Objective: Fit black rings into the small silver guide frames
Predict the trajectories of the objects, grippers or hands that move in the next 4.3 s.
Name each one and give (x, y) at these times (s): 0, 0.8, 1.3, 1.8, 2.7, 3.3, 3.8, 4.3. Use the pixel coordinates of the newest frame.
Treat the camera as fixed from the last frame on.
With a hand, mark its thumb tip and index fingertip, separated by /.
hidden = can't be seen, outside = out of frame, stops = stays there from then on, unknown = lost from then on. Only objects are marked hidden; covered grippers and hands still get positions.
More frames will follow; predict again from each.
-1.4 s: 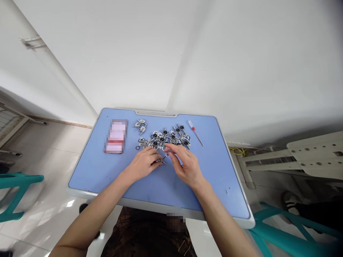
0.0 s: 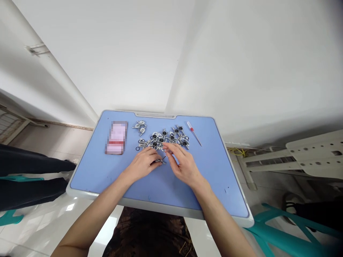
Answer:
left hand: (162, 162)/(162, 161) (161, 162)/(161, 161) (161, 161)/(162, 160) (160, 161)/(162, 157) (154, 164)/(158, 163) (156, 161)/(160, 160) stops

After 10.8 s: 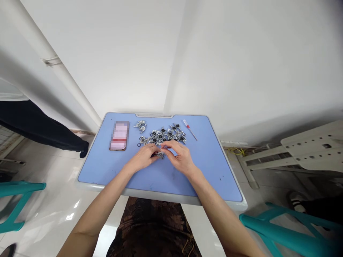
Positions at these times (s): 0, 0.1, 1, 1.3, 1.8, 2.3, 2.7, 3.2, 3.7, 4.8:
thin metal tool with red and clear handle: (165, 148) (165, 148) (164, 148) (163, 149) (165, 148) (165, 148) (165, 147) (171, 144) (168, 146) (166, 147)
right hand: (163, 149)/(160, 146) (163, 149)/(160, 146) (162, 149)/(155, 143) (161, 150)/(156, 145) (163, 147)/(160, 145) (163, 147)/(162, 146) (163, 148)/(162, 147) (171, 141)/(170, 139) (169, 144)/(166, 141) (167, 147)/(160, 143)

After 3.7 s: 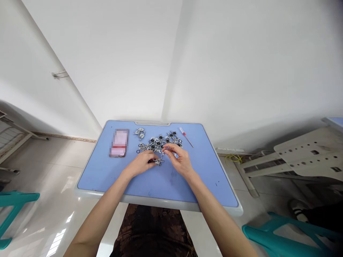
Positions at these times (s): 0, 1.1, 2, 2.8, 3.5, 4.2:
right hand: (166, 150)/(163, 147) (164, 153)/(158, 150) (164, 152)/(160, 144) (163, 152)/(160, 147) (163, 152)/(162, 147) (160, 156)/(158, 154)

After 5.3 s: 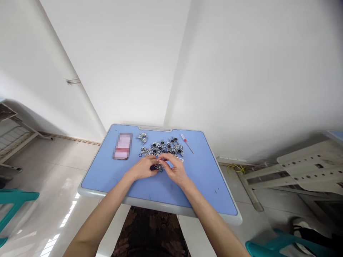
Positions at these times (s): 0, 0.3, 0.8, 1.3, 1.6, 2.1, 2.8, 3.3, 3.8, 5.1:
right hand: (162, 161)/(158, 158) (162, 162)/(157, 157) (161, 160)/(157, 159) (166, 157)/(165, 154) (167, 157)/(165, 155) (167, 158)/(165, 157) (165, 159)/(161, 157) (165, 157)/(162, 156) (165, 158)/(162, 154) (163, 161)/(161, 159)

